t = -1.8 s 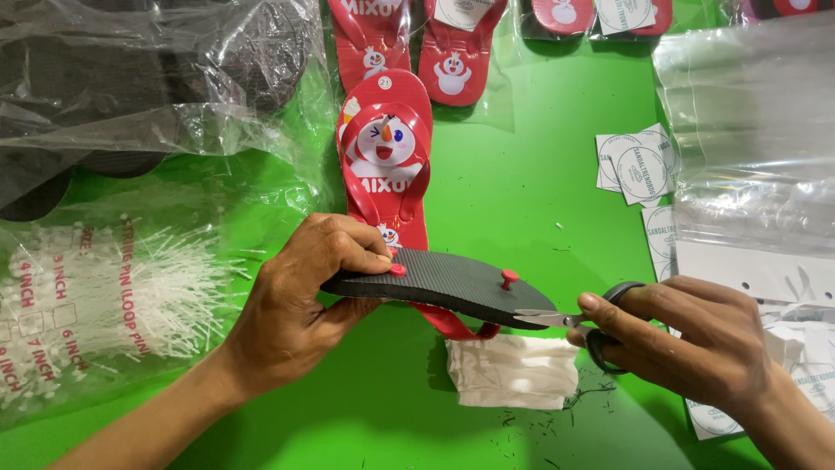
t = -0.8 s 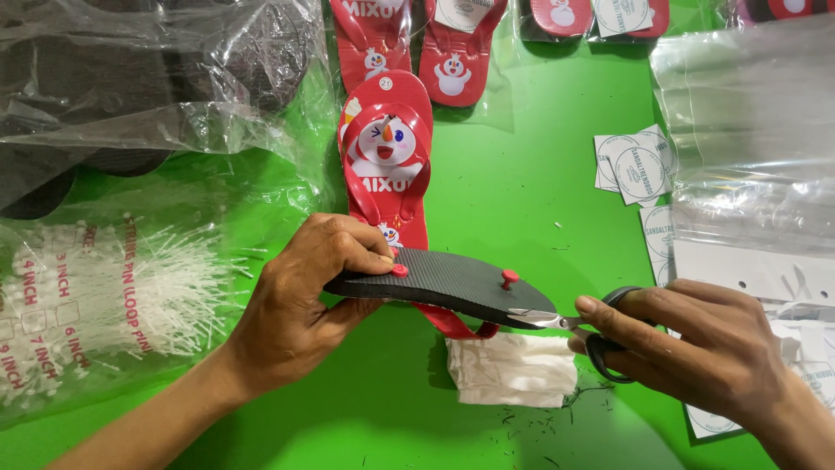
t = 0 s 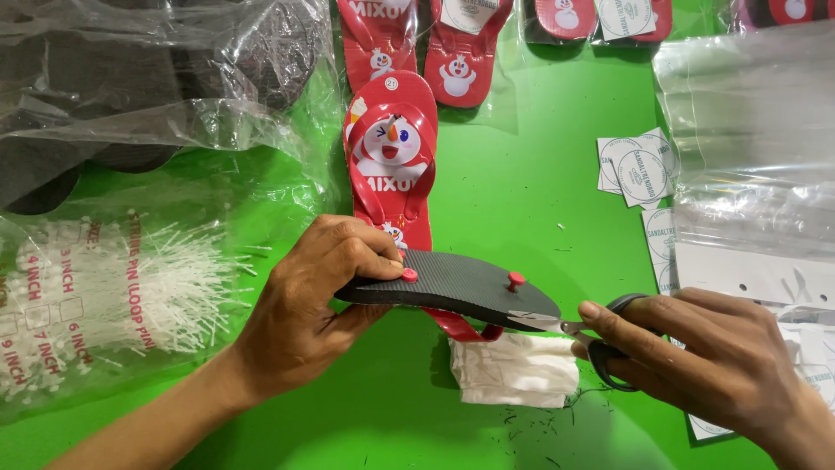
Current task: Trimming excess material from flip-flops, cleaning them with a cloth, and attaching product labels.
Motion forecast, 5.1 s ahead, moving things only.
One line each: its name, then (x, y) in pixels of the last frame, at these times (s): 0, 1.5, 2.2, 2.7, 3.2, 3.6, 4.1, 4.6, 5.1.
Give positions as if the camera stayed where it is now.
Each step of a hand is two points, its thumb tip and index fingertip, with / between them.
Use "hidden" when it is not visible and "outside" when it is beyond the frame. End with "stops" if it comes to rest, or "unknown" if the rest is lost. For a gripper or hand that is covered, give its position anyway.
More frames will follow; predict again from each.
black-handled scissors: (579, 329) (575, 331) (570, 333) (567, 330) (567, 330) (561, 330) stops
left hand: (399, 290)/(398, 274) (404, 292)/(402, 280) (406, 295)/(405, 286) stops
right hand: (602, 352)/(592, 312) (592, 351)/(583, 312) (587, 366)/(577, 313) (592, 359)/(578, 314) (592, 355)/(578, 312) (584, 353)/(568, 310) (583, 362)/(570, 309) (581, 355)/(564, 311) (584, 361)/(566, 309)

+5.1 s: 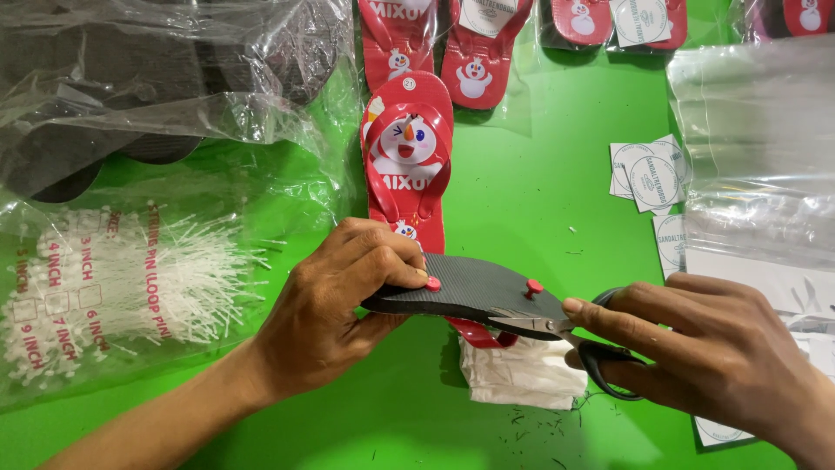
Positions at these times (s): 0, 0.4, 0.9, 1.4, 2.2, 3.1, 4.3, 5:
red snowman flip-flop: (466, 289) (465, 289) (463, 256) (455, 251) (463, 299) (469, 298) (470, 300) (461, 298)
black-handled scissors: (569, 329) (567, 324) (606, 312) (598, 334) (601, 331) (599, 335) (591, 341) (593, 335)
left hand: (420, 293)/(423, 283) (421, 289)/(421, 280) (414, 285)/(398, 256) (406, 282)/(396, 245) (416, 296)/(424, 276) (418, 294)/(425, 277) (416, 289)/(426, 274) (394, 298)/(403, 276)
right hand: (591, 364)/(575, 311) (594, 354)/(576, 305) (610, 367)/(603, 297) (598, 386)/(595, 316) (615, 370)/(612, 311) (618, 368)/(611, 315) (604, 368)/(603, 319) (597, 377)/(602, 310)

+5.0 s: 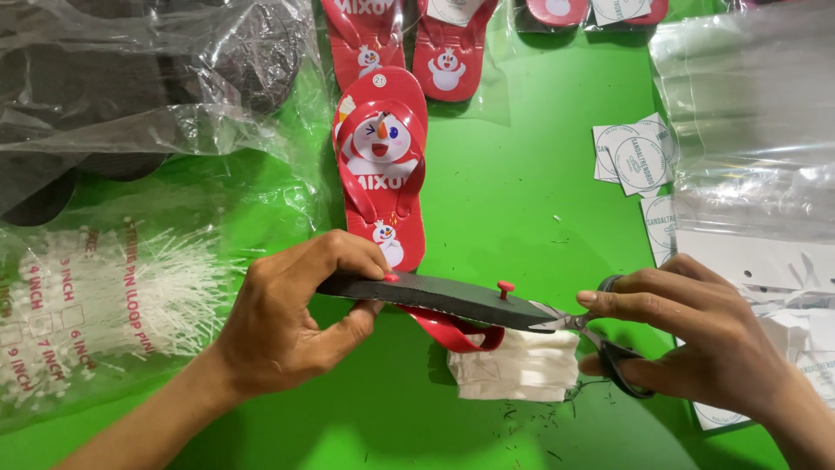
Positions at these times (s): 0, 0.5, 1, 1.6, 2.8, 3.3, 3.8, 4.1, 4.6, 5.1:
red snowman flip-flop: (438, 298) (456, 343) (414, 337) (421, 337) (421, 342) (423, 343) (424, 345) stops
black-handled scissors: (582, 325) (542, 346) (553, 347) (559, 353) (564, 364) (565, 367) (561, 370) stops
left hand: (371, 301)/(377, 279) (425, 365)/(444, 324) (428, 342)/(386, 334) (427, 311)/(397, 327) (454, 323)/(398, 335) (455, 324)/(396, 338) (429, 313)/(400, 339) (459, 332)/(402, 342) (442, 320)/(402, 342) (438, 319)/(400, 344)
right hand: (589, 368)/(589, 300) (565, 361)/(549, 317) (551, 399)/(546, 322) (559, 389)/(560, 328) (560, 396)/(562, 344) (563, 397)/(568, 348) (565, 400)/(560, 351) (570, 405)/(566, 356) (571, 410)/(561, 355) (578, 406)/(561, 356)

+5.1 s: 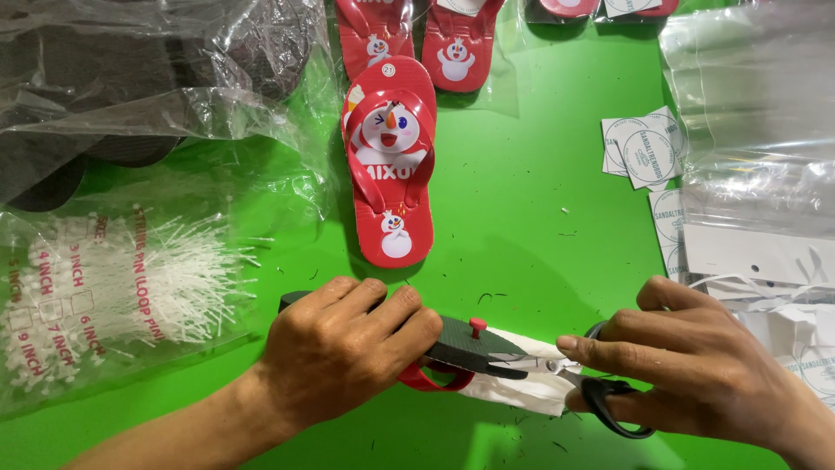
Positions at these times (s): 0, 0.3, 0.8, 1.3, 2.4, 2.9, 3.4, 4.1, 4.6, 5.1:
black-handled scissors: (564, 367) (564, 368) (558, 373) (552, 371) (550, 371) (546, 370) (543, 372) (534, 369) stops
left hand: (444, 308)/(405, 332) (443, 309)/(408, 334) (440, 310)/(405, 335) (446, 315)/(408, 335) (437, 311)/(405, 335) (441, 315)/(406, 333) (446, 318)/(406, 333) (457, 331)/(407, 336) (459, 333)/(404, 337) (462, 336)/(406, 338)
right hand: (582, 397)/(566, 347) (584, 401)/(568, 350) (582, 407)/(564, 355) (570, 416)/(553, 356) (586, 403)/(558, 351) (574, 421)/(549, 357) (570, 429)/(548, 364) (572, 428)/(544, 361) (571, 423)/(543, 359) (570, 405)/(537, 355)

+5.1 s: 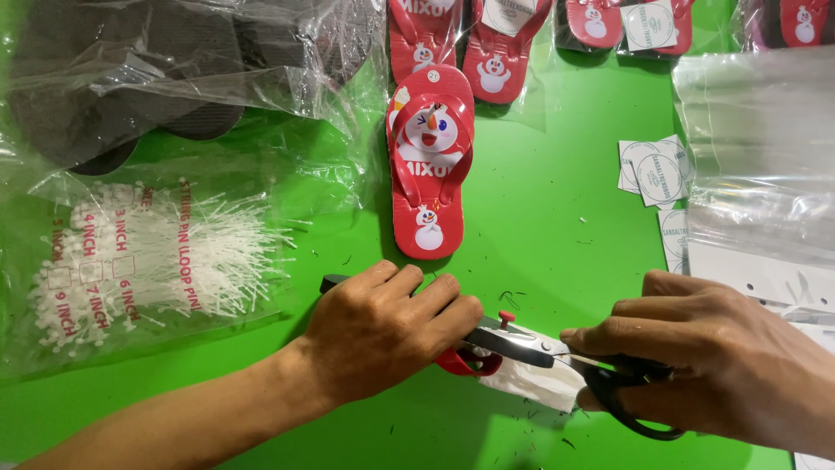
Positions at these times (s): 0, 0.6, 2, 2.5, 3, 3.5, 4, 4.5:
red snowman flip-flop: (458, 329) (456, 279) (480, 239) (459, 275) (479, 315) (471, 282) (459, 264) (477, 273)
black-handled scissors: (564, 351) (621, 307) (617, 275) stops
white cloth: (536, 380) (536, 380) (536, 380) (573, 362) (588, 297) (553, 361) (494, 448) (558, 416)
left hand: (500, 320)/(447, 319) (465, 294)/(441, 267) (481, 219)/(482, 162) (472, 230)/(483, 187) (511, 283)/(500, 234) (486, 244)/(481, 197) (466, 227)/(448, 171) (484, 239)/(473, 188)
right hand: (592, 393)/(564, 345) (635, 355)/(627, 305) (571, 400)/(565, 334) (577, 374)/(567, 342) (572, 316)/(563, 283) (557, 366)/(531, 348) (511, 452)/(476, 426) (571, 411)/(536, 396)

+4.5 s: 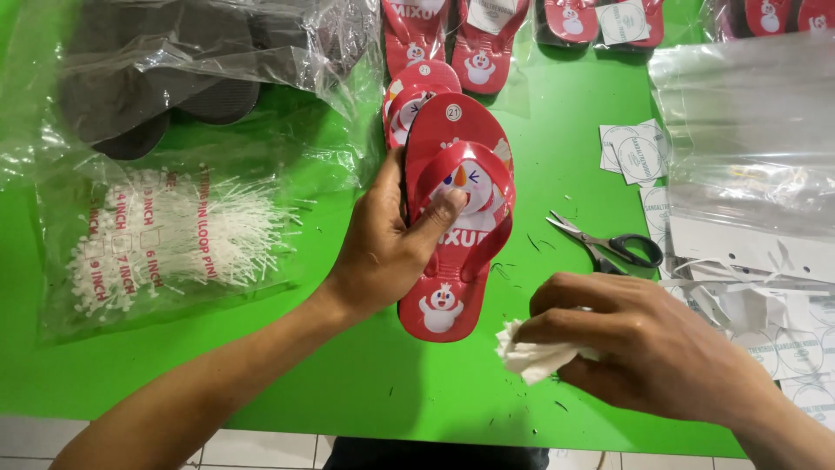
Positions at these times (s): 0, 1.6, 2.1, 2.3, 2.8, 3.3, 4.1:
red snowman flip-flop: (454, 217) (480, 59) (530, 115) (536, 135) (515, 141) stops
white cloth: (535, 351) (477, 291) (528, 290) (548, 284) (545, 263) (520, 214) (476, 314)
red snowman flip-flop: (406, 111) (406, 111) (406, 111) (406, 111) (406, 111) (432, 174) (432, 134)
left hand: (462, 193)/(453, 152) outside/(411, 21) (521, 107)/(507, 18) (523, 129)/(529, 33) (427, 145)/(438, 72) (426, 110)/(427, 120) (431, 63)/(443, 17)
right hand: (550, 355)/(517, 341) (499, 300)/(475, 282) (554, 289)/(526, 287) (578, 285)/(549, 276) (575, 264)/(547, 256) (528, 236)/(523, 191) (491, 313)/(462, 299)

